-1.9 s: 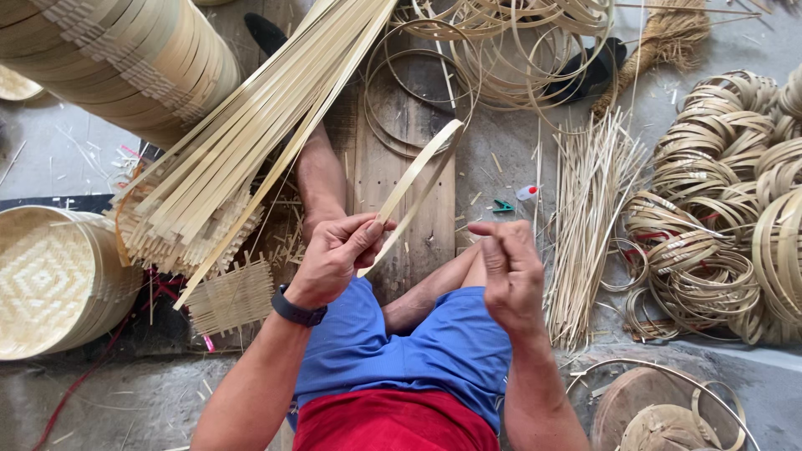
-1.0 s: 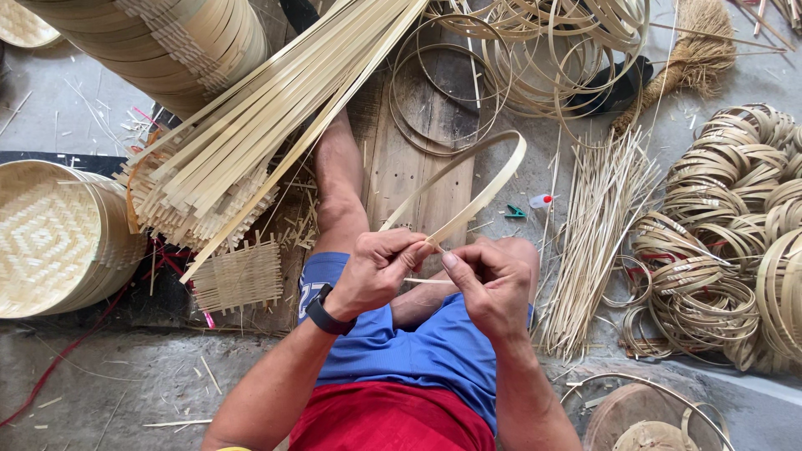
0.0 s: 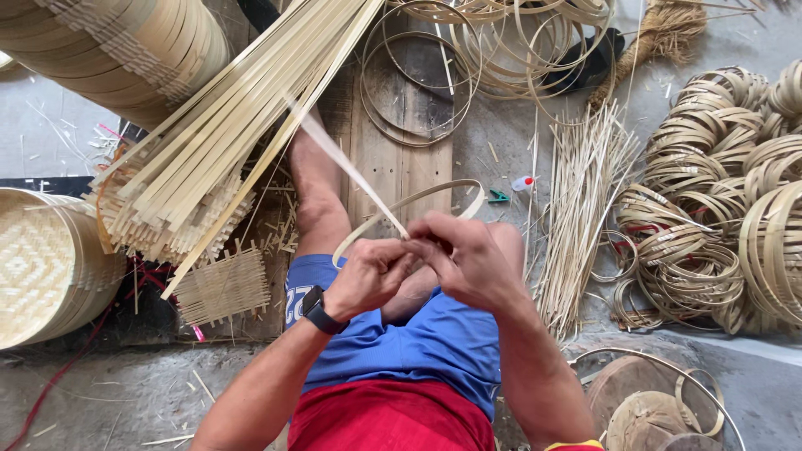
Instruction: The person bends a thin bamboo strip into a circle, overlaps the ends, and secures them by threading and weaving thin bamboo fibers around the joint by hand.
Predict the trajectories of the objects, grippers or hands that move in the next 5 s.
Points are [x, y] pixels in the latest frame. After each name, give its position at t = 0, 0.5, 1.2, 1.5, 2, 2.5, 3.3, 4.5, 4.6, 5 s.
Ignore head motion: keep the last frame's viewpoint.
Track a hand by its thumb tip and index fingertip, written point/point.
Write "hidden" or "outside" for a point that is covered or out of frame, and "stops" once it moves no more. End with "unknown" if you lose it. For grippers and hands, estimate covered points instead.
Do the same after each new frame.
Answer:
bamboo strip hoop: [409, 225] [487, 259] [426, 181] [499, 289] [422, 208] [464, 264] [402, 208] [413, 352] [382, 320] [351, 339]
thin bamboo binding fiber: [357, 178] [432, 225] [373, 309] [434, 262] [367, 284] [371, 260] [376, 234] [372, 235] [371, 261] [348, 224]
left hand: [412, 258]/[419, 251] [434, 292]/[433, 308] [372, 221]/[382, 232] [431, 314]/[434, 320] [387, 259]/[392, 255] [400, 294]/[406, 294] [349, 245]/[341, 230] [362, 258]/[367, 259] [364, 253]/[370, 256] [380, 248]/[381, 263]
right hand: [411, 246]/[411, 238] [412, 237]/[404, 246] [401, 297]/[399, 289] [404, 247]/[397, 251] [400, 278]/[395, 267] [394, 245]/[385, 258] [357, 242]/[342, 237] [374, 264]/[373, 260] [377, 273]/[378, 271] [394, 259]/[393, 249]

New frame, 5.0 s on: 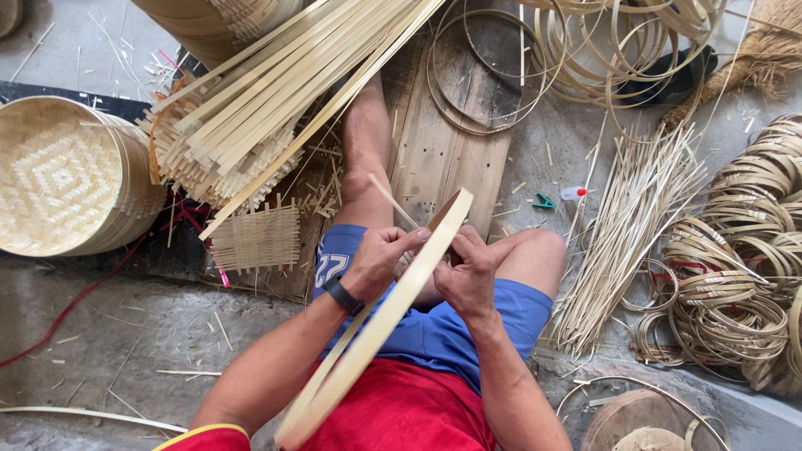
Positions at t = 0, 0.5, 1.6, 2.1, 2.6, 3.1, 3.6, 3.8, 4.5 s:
bamboo strip hoop: [376, 319] [449, 301] [485, 263] [478, 255] [496, 219] [462, 290] [457, 310] [456, 311] [458, 262]
thin bamboo binding fiber: [395, 204] [371, 192] [459, 292] [457, 269] [469, 259] [482, 250] [520, 208] [531, 221] [531, 287]
left hand: [420, 235]/[417, 249] [416, 201]/[405, 217] [454, 232]/[460, 222] [446, 229]/[451, 212] [455, 240]/[447, 232] [415, 200]/[419, 212] [437, 183]/[428, 242] [434, 180]/[423, 238] [385, 181]/[380, 205]
right hand: [435, 249]/[436, 239] [463, 248]/[466, 237] [451, 290]/[467, 312] [466, 295]/[457, 283] [460, 242]/[453, 241] [459, 234]/[476, 220] [422, 241]/[447, 229] [423, 237]/[447, 230] [572, 203]/[559, 229]

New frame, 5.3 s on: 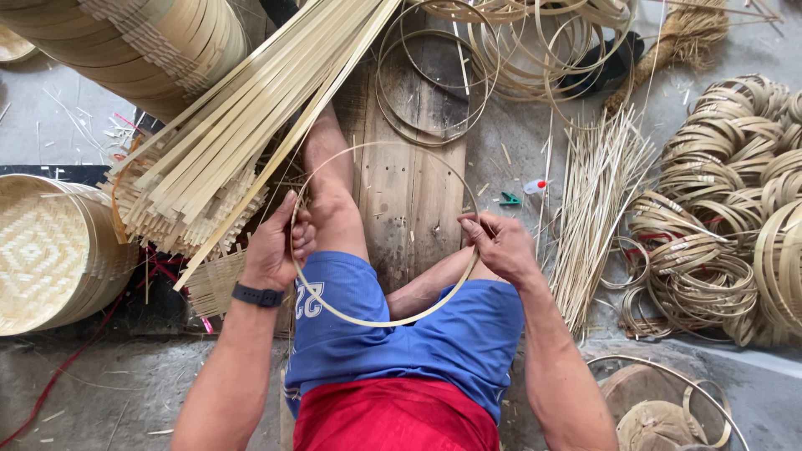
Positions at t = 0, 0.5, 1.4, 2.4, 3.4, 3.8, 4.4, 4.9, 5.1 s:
bamboo strip hoop: hidden hidden [372, 237] [405, 297] [416, 278] [428, 275] [449, 253] [451, 183] [450, 187]
thin bamboo binding fiber: [476, 228] [488, 214] [470, 219] [504, 244] [512, 269] [508, 284] hidden hidden hidden
left hand: [289, 196]/[302, 217] [250, 234]/[232, 216] [160, 364]/[166, 362] [326, 191]/[348, 182] [446, 255]/[439, 264] [446, 261]/[437, 275] [405, 223]/[415, 242] [420, 231]/[426, 236] [422, 234]/[429, 234]
right hand: [466, 224]/[464, 222] [494, 159]/[483, 147] [527, 170]/[486, 165] [481, 233]/[457, 214] [473, 271]/[460, 254] [463, 263]/[484, 247] [533, 224]/[521, 233] [475, 241]/[480, 248] [448, 234]/[456, 240]

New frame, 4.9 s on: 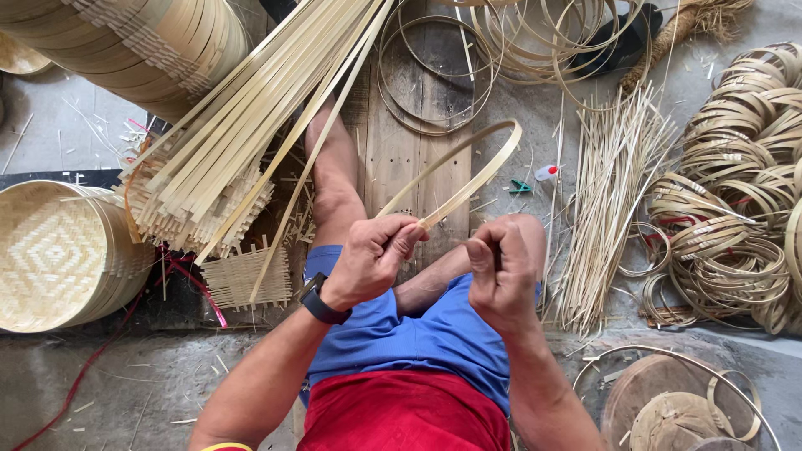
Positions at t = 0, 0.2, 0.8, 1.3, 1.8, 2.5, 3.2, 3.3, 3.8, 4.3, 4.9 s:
bamboo strip hoop: [449, 179] [447, 184] [472, 233] [422, 218] [474, 240] [409, 208] [476, 248] [403, 204] [405, 201] [396, 190] [394, 348]
thin bamboo binding fiber: hidden hidden [438, 234] [402, 173] [498, 247] [398, 243] [401, 251] [366, 240] [420, 228] [342, 241] [362, 222]
left hand: [416, 229]/[423, 234] [418, 233]/[425, 232] [429, 255]/[430, 269] [427, 255]/[428, 250] [426, 261]/[432, 271] [424, 270]/[425, 265] [423, 279]/[435, 271] [400, 258]/[408, 242] [378, 240]/[374, 221] [334, 256]/[324, 239] [354, 251]/[361, 240]
right hand: [473, 240]/[478, 246] [445, 232]/[454, 239] [443, 220]/[449, 222] [446, 239]/[457, 224] [463, 249]/[452, 263] [427, 260]/[426, 253] [414, 240]/[410, 234] [414, 271]/[412, 260] [407, 239]/[397, 236] [330, 236]/[325, 238] [363, 218]/[366, 212]

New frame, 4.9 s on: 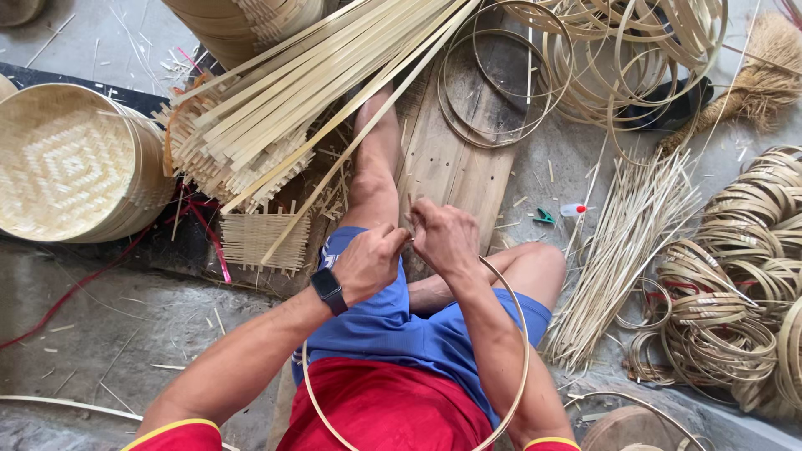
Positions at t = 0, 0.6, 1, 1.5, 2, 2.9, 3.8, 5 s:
bamboo strip hoop: [415, 351] [425, 349] [363, 272] [343, 265] [342, 275] [479, 284] [485, 291] [495, 294]
thin bamboo binding fiber: [411, 220] [422, 228] [439, 230] [440, 240] [452, 236] [483, 239] [489, 246] [488, 266]
left hand: [397, 247]/[406, 237] [412, 237]/[416, 223] [410, 220]/[421, 218] [434, 234]/[440, 233] [446, 218]/[444, 240] [479, 252]/[486, 241] [479, 260]/[489, 248] [483, 269]/[491, 254]
right hand: [413, 217]/[417, 212] [427, 214]/[428, 210] [456, 226]/[452, 214] [446, 241]/[448, 239] [450, 245]/[453, 243] [498, 251]/[480, 265] [482, 260]/[468, 277] [490, 272]/[477, 282]

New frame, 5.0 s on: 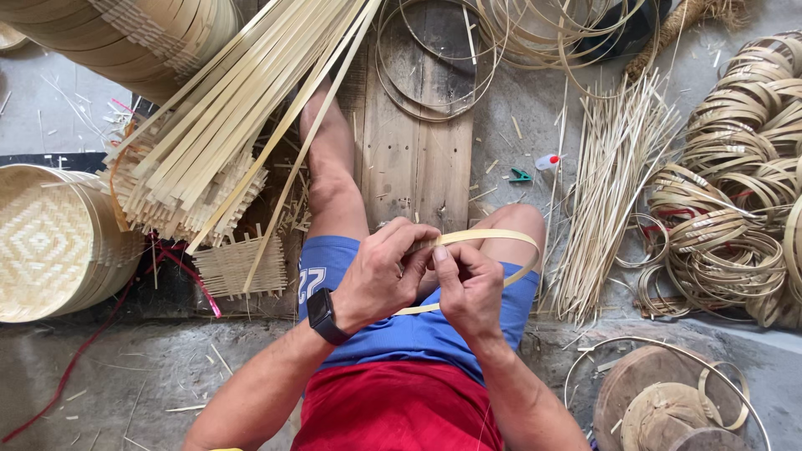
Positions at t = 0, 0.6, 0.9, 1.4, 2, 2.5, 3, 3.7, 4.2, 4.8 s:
bamboo strip hoop: [449, 272] [444, 273] [443, 273] [452, 259] [445, 300] [439, 304] [401, 213] [361, 205] [373, 157] [431, 273]
thin bamboo binding fiber: [439, 243] [448, 253] [448, 256] hidden hidden hidden hidden hidden hidden hidden
left hand: [430, 250]/[432, 233] [440, 262]/[447, 240] [437, 265]/[445, 238] [433, 237]/[431, 221] [403, 206]/[417, 218] [398, 182]/[395, 239] [300, 139]/[310, 175] [292, 150]/[304, 181] [239, 124]/[258, 155] [359, 189]/[358, 218]
right hand: [441, 249]/[432, 263] [451, 255]/[451, 281] [451, 260]/[452, 285] [435, 233]/[441, 239] [404, 234]/[429, 205] [390, 228]/[420, 222] [493, 220]/[498, 207] [640, 218]/[639, 258] [750, 304]/[745, 331] [556, 222]/[518, 211]

